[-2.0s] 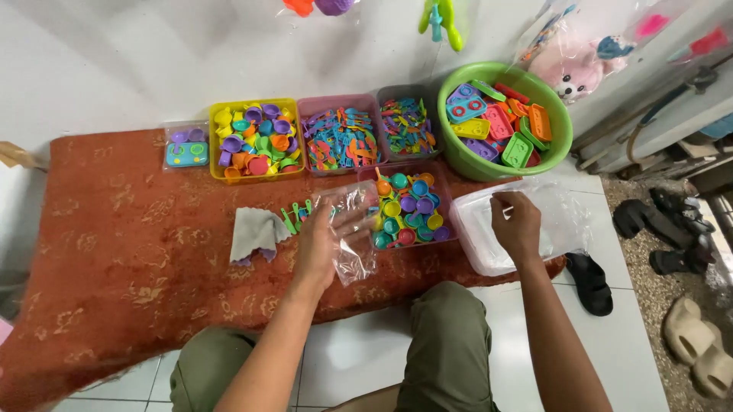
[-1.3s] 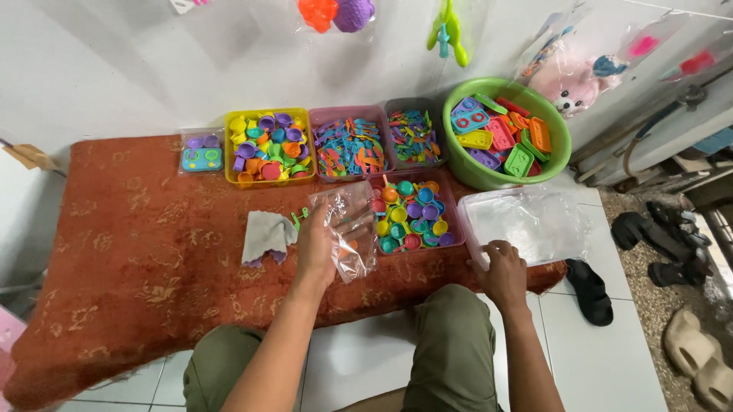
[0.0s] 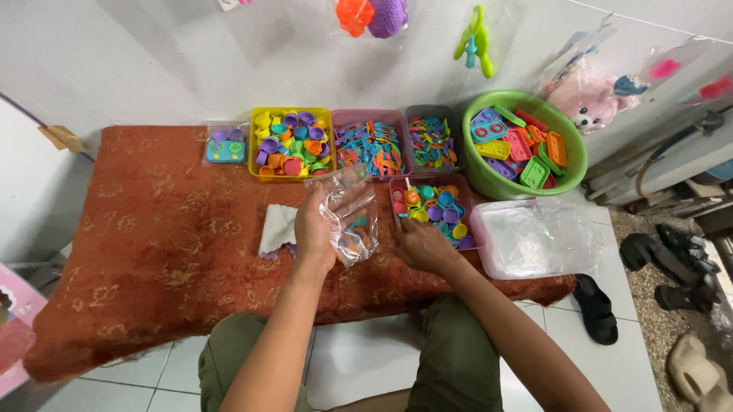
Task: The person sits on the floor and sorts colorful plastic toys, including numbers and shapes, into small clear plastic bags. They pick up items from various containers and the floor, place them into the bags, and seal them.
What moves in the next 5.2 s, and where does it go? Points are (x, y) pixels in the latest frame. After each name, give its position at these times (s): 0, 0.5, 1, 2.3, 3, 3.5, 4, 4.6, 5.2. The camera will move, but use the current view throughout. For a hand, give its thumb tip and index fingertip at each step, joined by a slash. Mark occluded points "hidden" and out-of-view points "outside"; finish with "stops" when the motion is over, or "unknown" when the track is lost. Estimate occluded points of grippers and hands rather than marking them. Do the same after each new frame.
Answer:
small clear plastic bag: (348, 215) (324, 193) (338, 173) (380, 212) (348, 212) (324, 198) (341, 211) (364, 207) (362, 223)
orange toy stove with blue burners: (355, 241) (355, 241) (355, 241) (355, 241) (355, 241) (346, 249) (355, 228) (370, 194) (380, 201)
left hand: (316, 182)/(338, 176) (282, 172)/(305, 156) (345, 207)/(305, 155) (357, 252)/(361, 189) (317, 182)/(328, 171) (315, 185)/(326, 178) (336, 195)/(346, 190) (366, 223)/(356, 179) (363, 209)/(351, 187)
right hand: (395, 247)/(404, 238) (362, 214)/(362, 212) (385, 181)/(376, 186) (403, 177)/(403, 176) (379, 190)/(364, 196) (352, 260)/(348, 236) (368, 224)/(369, 201) (358, 202)/(364, 202) (387, 197)/(387, 199)

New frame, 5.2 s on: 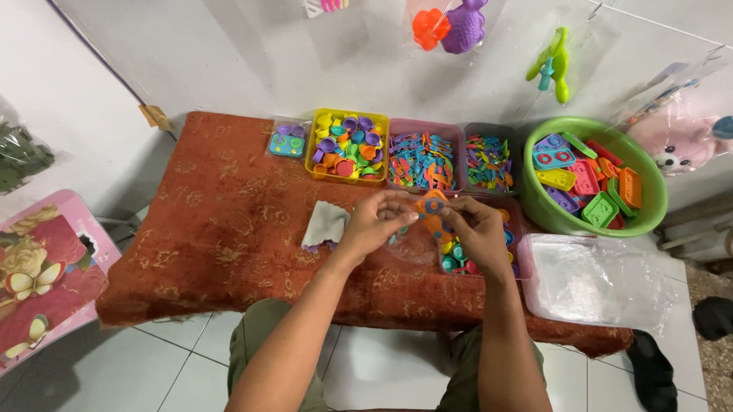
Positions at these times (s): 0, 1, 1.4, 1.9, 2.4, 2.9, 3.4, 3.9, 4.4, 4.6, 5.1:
small clear plastic bag: (412, 231) (402, 244) (405, 244) (411, 249) (414, 250) (414, 246) (422, 240) (418, 237) (414, 232) (414, 232) (413, 219)
orange toy stove with blue burners: (434, 213) (443, 202) (441, 209) (442, 209) (433, 216) (429, 222) (427, 212) (422, 225) (416, 221) stops
left hand: (415, 218)/(407, 194) (414, 229)/(411, 226) (415, 232)/(415, 229) (415, 224)/(416, 227) (421, 228)/(423, 220) (419, 223)/(420, 220) (416, 204)/(412, 186) (410, 200)/(410, 200) (404, 199)/(405, 200) (404, 201)/(406, 201) (410, 203)/(403, 189)
right hand: (442, 210)/(441, 212) (457, 200)/(455, 196) (445, 206)/(450, 205) (446, 207)/(453, 207) (436, 216)/(443, 203) (435, 214)/(440, 206) (438, 208)/(445, 195) (433, 206)/(437, 207) stops

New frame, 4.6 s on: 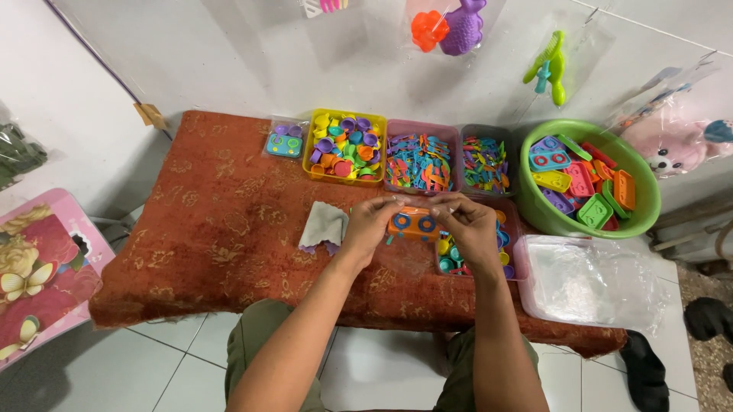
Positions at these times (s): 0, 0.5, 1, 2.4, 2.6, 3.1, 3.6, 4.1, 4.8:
small clear plastic bag: (411, 233) (410, 220) (410, 213) (415, 181) (416, 177) (416, 186) (426, 202) (426, 193) (423, 188)
orange toy stove with blue burners: (413, 222) (409, 221) (409, 221) (409, 198) (413, 199) (413, 202) (428, 203) (428, 207) (422, 210)
left hand: (401, 202)/(403, 203) (407, 204)/(400, 190) (404, 202)/(403, 187) (401, 177)/(403, 176) (406, 179)/(404, 170) (410, 181)/(407, 180) (428, 220)/(415, 186) (424, 220)/(414, 187) (417, 196)/(418, 190)
right hand: (430, 209)/(431, 209) (432, 210)/(429, 209) (428, 210)/(427, 211) (437, 187)/(432, 196) (439, 188)/(437, 193) (439, 186)/(435, 193) (456, 180)/(454, 187) (447, 185)/(450, 181) (440, 188)/(441, 195)

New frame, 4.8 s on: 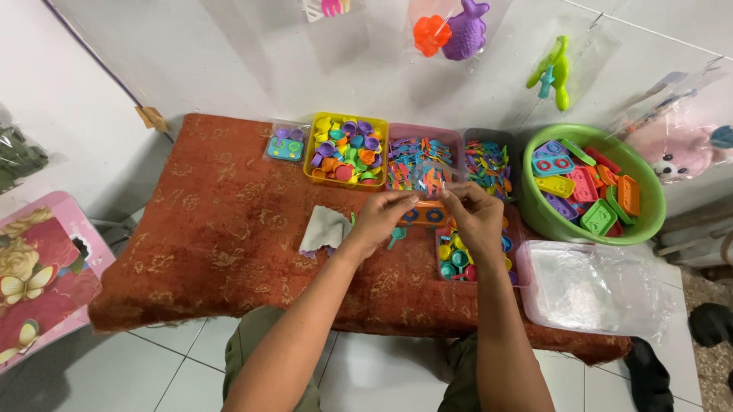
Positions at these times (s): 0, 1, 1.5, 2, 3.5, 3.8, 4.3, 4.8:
small clear plastic bag: (424, 192) (421, 190) (419, 184) (419, 184) (446, 190) (434, 188) (452, 152) (444, 173)
orange toy stove with blue burners: (423, 214) (419, 210) (416, 214) (417, 211) (423, 219) (421, 216) (430, 208) (433, 203)
left hand: (418, 200)/(418, 194) (414, 201)/(413, 189) (416, 198)/(411, 198) (414, 191)/(414, 188) (420, 236)/(411, 194) (417, 207)/(420, 199) (422, 229)/(416, 193) (424, 224)/(418, 195)
right hand: (440, 192)/(442, 199) (437, 189)/(438, 192) (431, 198)/(433, 194) (440, 193)/(440, 201) (450, 192)/(455, 191) (447, 190)/(450, 179) (452, 186)/(456, 195) (456, 186)/(458, 188)

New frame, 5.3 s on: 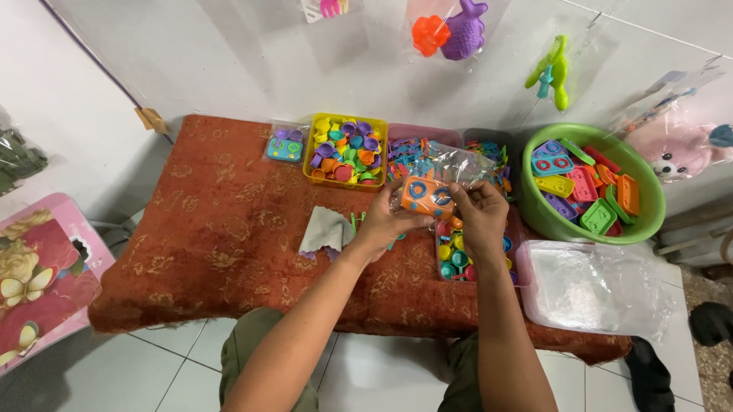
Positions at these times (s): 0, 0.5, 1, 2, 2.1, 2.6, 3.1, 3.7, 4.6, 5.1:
small clear plastic bag: (447, 177) (440, 189) (463, 195) (423, 200) (420, 189) (388, 188) (350, 169) (345, 170) (358, 173) (408, 217)
orange toy stove with blue burners: (428, 197) (425, 199) (430, 213) (413, 256) (407, 239) (384, 230) (359, 220) (353, 220) (363, 224) (396, 265)
teal toy pan: (397, 238) (397, 238) (397, 238) (397, 238) (397, 238) (397, 238) (388, 234) (380, 230) (394, 219) (394, 219)
left hand: (432, 224)/(407, 179) (436, 226)/(405, 182) (433, 237)/(412, 194) (417, 221)/(425, 211) (419, 212)/(421, 207) (370, 171)/(384, 165) (330, 160)/(343, 154) (335, 161)/(351, 158) (344, 164)/(361, 164) (408, 204)/(414, 203)
right hand: (452, 185)/(463, 192) (453, 181)/(458, 198) (493, 179)/(498, 181) (436, 193)/(462, 172) (434, 196)/(453, 173) (429, 189)/(422, 189) (367, 244)/(371, 239) (381, 233)/(376, 223) (395, 236)/(399, 236) (481, 185)/(487, 178)

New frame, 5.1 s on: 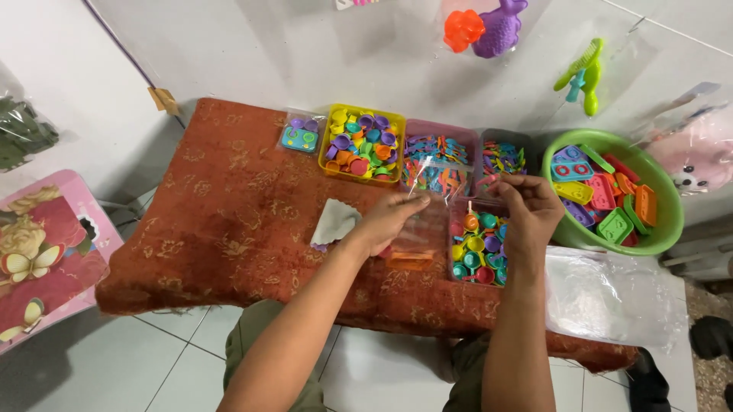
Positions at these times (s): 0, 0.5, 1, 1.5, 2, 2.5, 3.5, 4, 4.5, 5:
small clear plastic bag: (426, 212) (435, 228) (439, 221) (441, 214) (473, 212) (483, 213) (483, 192) (483, 186) (473, 193) (402, 164)
orange toy stove with blue burners: (410, 259) (413, 270) (417, 263) (426, 250) (443, 250) (444, 260) (441, 234) (440, 231) (442, 228) (392, 195)
small pink toy utensil: (490, 187) (461, 199) (456, 204) (455, 194) (479, 188) (494, 186) hidden hidden hidden hidden
left hand: (428, 199)/(433, 198) (441, 219)/(448, 217) (439, 210)/(443, 203) (448, 213)/(453, 203) (436, 253)/(448, 232) (442, 255)/(452, 242) (418, 240)/(440, 220) (416, 238)/(438, 218) (441, 225)/(451, 199) (398, 161)/(401, 153)
right hand: (503, 183)/(510, 177) (475, 200)/(480, 193) (486, 183)/(501, 159) (473, 187)/(461, 191) (500, 179)/(484, 178) (518, 181)/(500, 177) (452, 217)/(457, 196) (450, 210)/(451, 198) (459, 196)/(457, 194) (414, 206)/(415, 201)

